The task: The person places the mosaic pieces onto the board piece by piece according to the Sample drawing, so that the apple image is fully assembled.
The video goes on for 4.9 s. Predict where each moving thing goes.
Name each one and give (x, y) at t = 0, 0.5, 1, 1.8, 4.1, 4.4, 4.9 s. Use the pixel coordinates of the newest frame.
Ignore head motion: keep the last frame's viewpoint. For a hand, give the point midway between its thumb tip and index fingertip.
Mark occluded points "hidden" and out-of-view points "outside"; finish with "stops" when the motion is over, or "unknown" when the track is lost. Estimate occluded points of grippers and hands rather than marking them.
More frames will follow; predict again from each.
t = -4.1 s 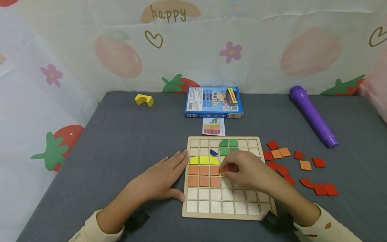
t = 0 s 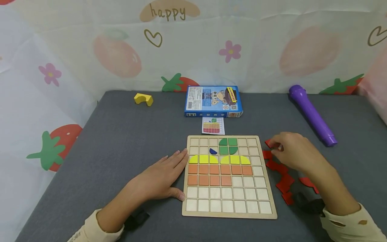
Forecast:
orange square mosaic tile: (283, 150) (283, 150) (284, 150) (275, 155) (237, 181) stops
orange square mosaic tile: (305, 164) (305, 164) (305, 164) (305, 164) (297, 162) (290, 161) (281, 159)
right hand: (262, 149) (274, 149) (274, 149) (267, 151) (285, 160) (279, 160) (270, 157)

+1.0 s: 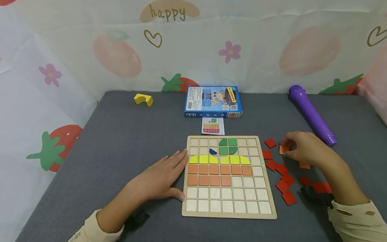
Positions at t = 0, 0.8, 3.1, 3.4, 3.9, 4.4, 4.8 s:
orange square mosaic tile: (284, 150) (275, 155) (237, 181) stops
orange square mosaic tile: (304, 165) (304, 165) (297, 162) (290, 161) (281, 159) (275, 158) (270, 161)
right hand: (274, 149) (267, 151) (285, 160) (278, 160) (270, 157) (265, 156) (262, 158)

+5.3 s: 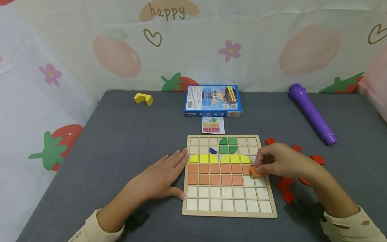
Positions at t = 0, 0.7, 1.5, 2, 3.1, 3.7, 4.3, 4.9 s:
orange square mosaic tile: (256, 172) (248, 181) stops
red square mosaic tile: (270, 141) (270, 141) (272, 144) (277, 154) (255, 171) (223, 182) (196, 189) (192, 191)
right hand: (250, 167) (241, 175) (264, 145) (268, 153) (251, 166) (221, 176) (196, 182) (191, 185)

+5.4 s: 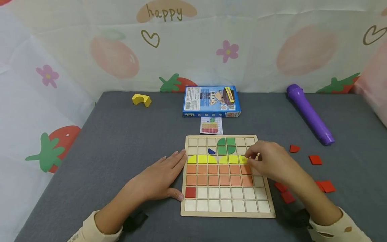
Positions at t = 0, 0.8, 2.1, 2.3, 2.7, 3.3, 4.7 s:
red square mosaic tile: (265, 154) (265, 154) (263, 153) (257, 156) (248, 161) (235, 173) (201, 192)
right hand: (239, 158) (259, 152) (256, 150) (251, 152) (243, 157) (233, 168) (199, 187)

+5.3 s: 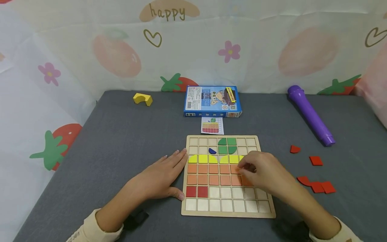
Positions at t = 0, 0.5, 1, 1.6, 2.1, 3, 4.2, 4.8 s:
red square mosaic tile: (271, 166) (271, 166) (271, 166) (263, 166) (245, 180) (218, 192) (214, 192) (214, 192)
right hand: (233, 168) (265, 166) (265, 165) (258, 164) (243, 177) (218, 188) (265, 189) (281, 194)

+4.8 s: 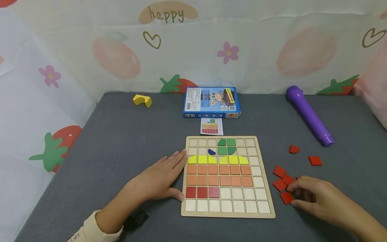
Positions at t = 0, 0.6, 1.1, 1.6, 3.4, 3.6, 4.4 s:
red square mosaic tile: (287, 198) (283, 196) (277, 194) (265, 192) (226, 192) stops
right hand: (281, 194) (278, 194) (272, 192) (261, 191) (224, 190) (225, 190) (273, 181)

